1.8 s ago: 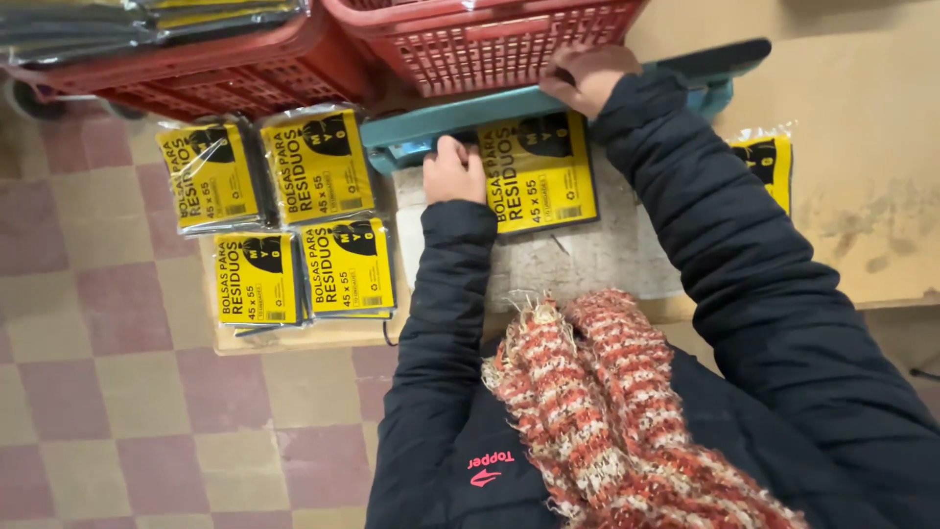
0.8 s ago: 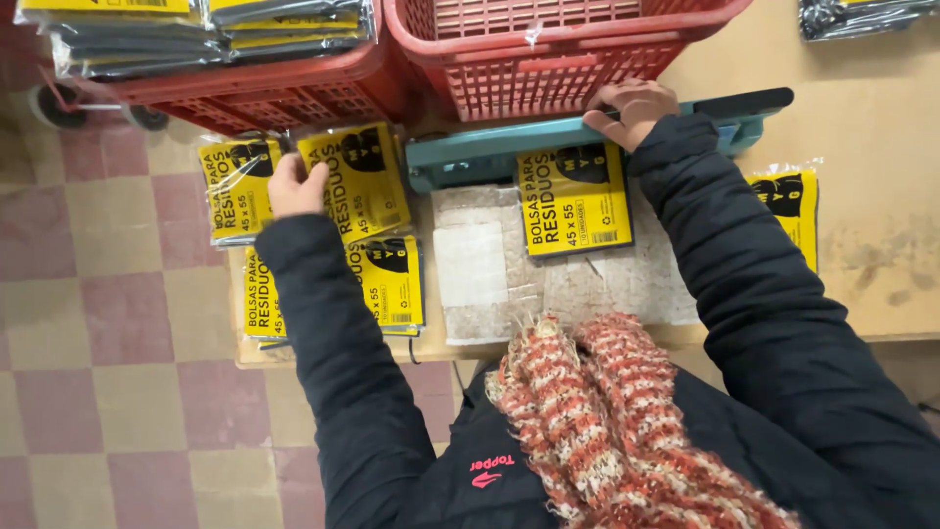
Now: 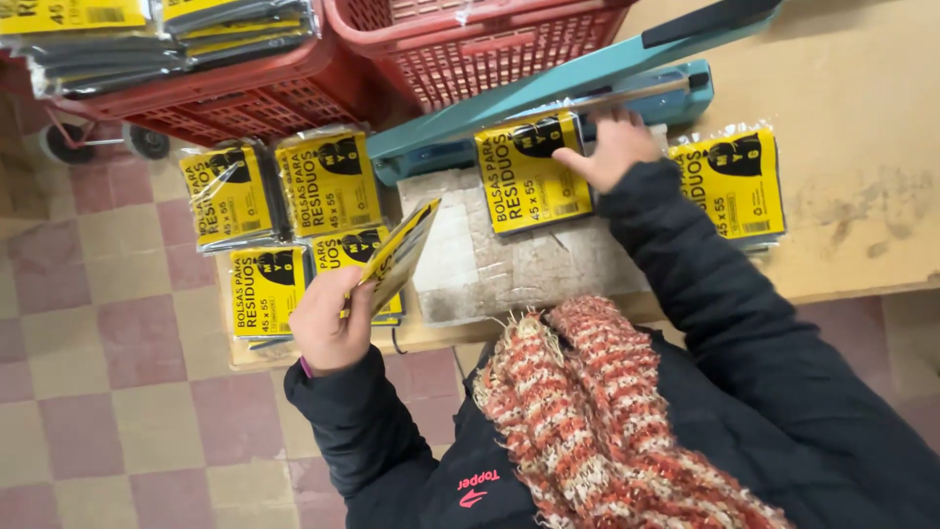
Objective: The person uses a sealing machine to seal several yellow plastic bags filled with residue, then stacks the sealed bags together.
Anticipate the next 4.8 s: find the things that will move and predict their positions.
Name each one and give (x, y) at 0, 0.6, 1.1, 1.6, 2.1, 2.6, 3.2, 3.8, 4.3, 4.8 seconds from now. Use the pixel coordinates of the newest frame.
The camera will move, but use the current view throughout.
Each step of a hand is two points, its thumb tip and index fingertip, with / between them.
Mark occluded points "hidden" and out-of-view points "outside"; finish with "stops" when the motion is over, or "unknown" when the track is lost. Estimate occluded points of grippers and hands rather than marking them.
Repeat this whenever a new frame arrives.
teal heat sealer arm: (573, 73) (573, 73) (573, 73) (560, 103) (548, 117) (559, 106) (590, 85) (590, 85) (590, 85) (570, 101)
yellow trash bag packet: (533, 172) (738, 195) (760, 176) (760, 176) (760, 176) (760, 176) (760, 176) hidden hidden hidden
yellow trash bag packet: (397, 253) (535, 250) (537, 176) (537, 176) (531, 184) (531, 184) (541, 173) (555, 243) (555, 243) hidden
yellow trash bag packet: (326, 181) (326, 181) (326, 181) (326, 181) (325, 191) (324, 179) (404, 278) (569, 241) (555, 180) (551, 173)
left hand: (366, 278)/(358, 269) (473, 242)/(474, 235) (474, 150)/(461, 152) (476, 152)/(465, 162) (304, 175)/(267, 186) (281, 162)/(272, 163) (341, 285)/(339, 285) (499, 232)/(497, 230) (496, 154)/(482, 158) (493, 150)/(480, 155)
right hand: (563, 153)/(586, 130) (780, 173)/(786, 154) (634, 99)/(644, 97) (541, 94)/(552, 80) (542, 106)/(550, 89) (548, 97)/(554, 84) (586, 147)/(598, 141) (792, 155)/(807, 150) (662, 113)/(680, 108) (565, 97)/(569, 82)

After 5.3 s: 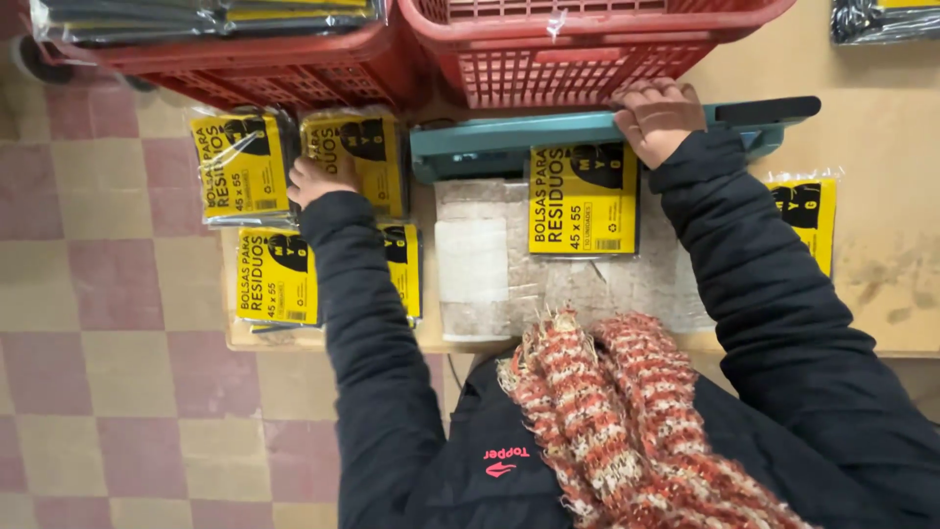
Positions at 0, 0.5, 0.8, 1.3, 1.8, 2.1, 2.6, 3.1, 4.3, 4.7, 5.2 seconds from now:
teal heat sealer arm: (614, 125) (621, 120) (631, 115) (695, 112) (695, 112) (695, 112) (662, 102) (641, 119) (667, 120) (515, 132) (515, 132)
yellow trash bag packet: (583, 198) (583, 198) (583, 198) (609, 183) (756, 210) (789, 220) (848, 209) (848, 209) (848, 209) hidden hidden
yellow trash bag packet: (355, 162) (364, 151) (372, 146) (455, 249) (581, 262) (601, 208) (591, 186) (609, 189) (594, 186) (600, 231) (578, 236)
stack of yellow packets: (802, 220) (802, 220) (802, 220) (802, 220) (802, 220) (802, 220) (802, 220) (802, 220) (802, 220) (802, 220) (577, 239)
left hand: (347, 155)/(302, 159) (313, 123)/(300, 119) (327, 145)/(319, 139) (390, 265)/(388, 261) (517, 255)/(517, 249) (547, 182)/(546, 186) (538, 155)/(526, 156) (561, 175)/(540, 167) (552, 171)/(540, 173) (564, 239)/(552, 236) (558, 280)/(564, 284)
right hand: (620, 114)/(622, 94) (626, 109)/(629, 94) (637, 113)/(629, 94) (631, 185)/(663, 162) (805, 198)/(822, 192) (830, 205)/(852, 201) (628, 95)/(647, 81) (643, 104)/(643, 90) (654, 146)/(648, 104) (608, 204)/(605, 183) (590, 238)/(579, 217)

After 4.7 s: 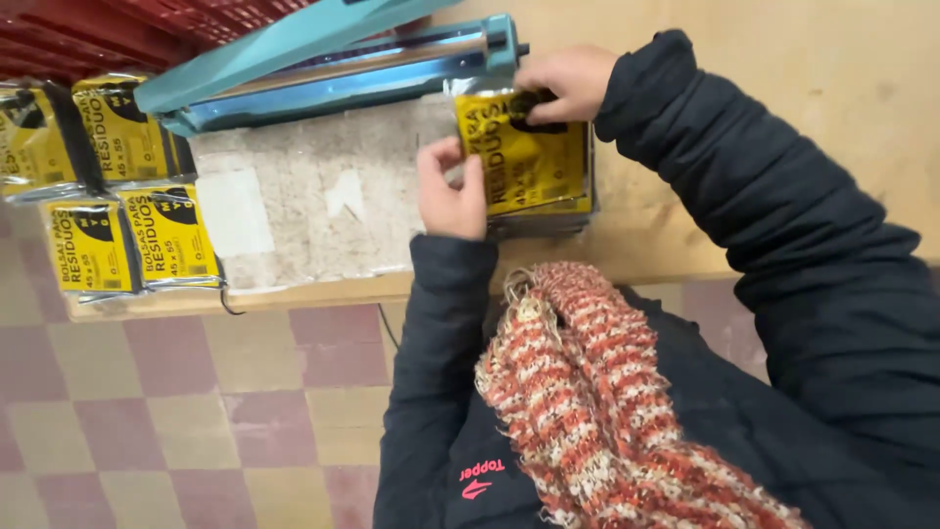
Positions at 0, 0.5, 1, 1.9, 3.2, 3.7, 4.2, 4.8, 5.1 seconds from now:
yellow trash bag packet: (521, 150) (521, 164) (648, 143) (710, 102) hidden hidden hidden hidden hidden
stack of yellow packets: (532, 176) (522, 168) (651, 132) (707, 102) outside stops
yellow trash bag packet: (167, 234) (167, 234) (167, 234) (167, 234) (167, 234) (215, 259) (374, 309) (557, 123) (556, 111)
left hand: (479, 163)/(465, 161) (508, 216)/(521, 220) (608, 172)/(584, 126) (690, 122)/(672, 123) (218, 181)/(214, 191) (232, 182)/(227, 186) (347, 227)/(337, 228) (485, 77)/(469, 86) (486, 73)/(471, 89)
right hand: (529, 117)/(526, 94) (526, 162)/(517, 141) (652, 166)/(658, 113) (742, 97)/(751, 45) (479, 152)/(482, 152) (464, 201)/(457, 191) (494, 177)/(487, 167) (612, 36)/(618, 27) (600, 23)/(618, 22)

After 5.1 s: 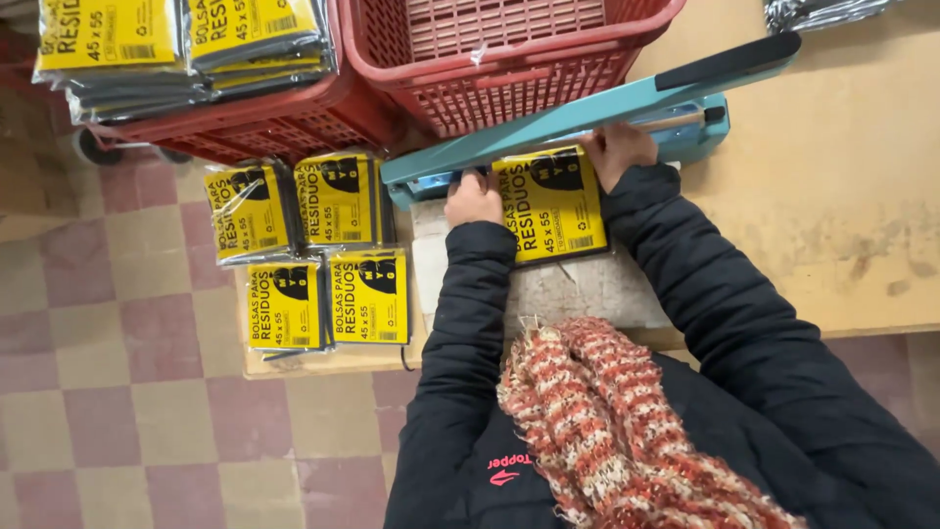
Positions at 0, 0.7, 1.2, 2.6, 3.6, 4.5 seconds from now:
teal heat sealer arm: (590, 112) (568, 142) (573, 136) (606, 112) (606, 112) (579, 140)
yellow trash bag packet: (548, 204) (545, 212) (553, 209) (563, 193) (710, 284) (710, 284)
yellow trash bag packet: (369, 298) (369, 298) (370, 295) (465, 279) (563, 198) (577, 199)
yellow trash bag packet: hidden hidden hidden (390, 282) (390, 282) (360, 293)
left hand: (493, 174)/(481, 186) (488, 182)/(478, 192) (348, 275)/(321, 275) (412, 283)/(415, 278) (500, 173)/(488, 178) (371, 241)/(360, 245)
right hand: (582, 139)/(595, 138) (548, 130)/(561, 118) (553, 130)/(571, 112) (588, 177)/(617, 156) (638, 157)/(646, 149) (572, 126)/(583, 115)

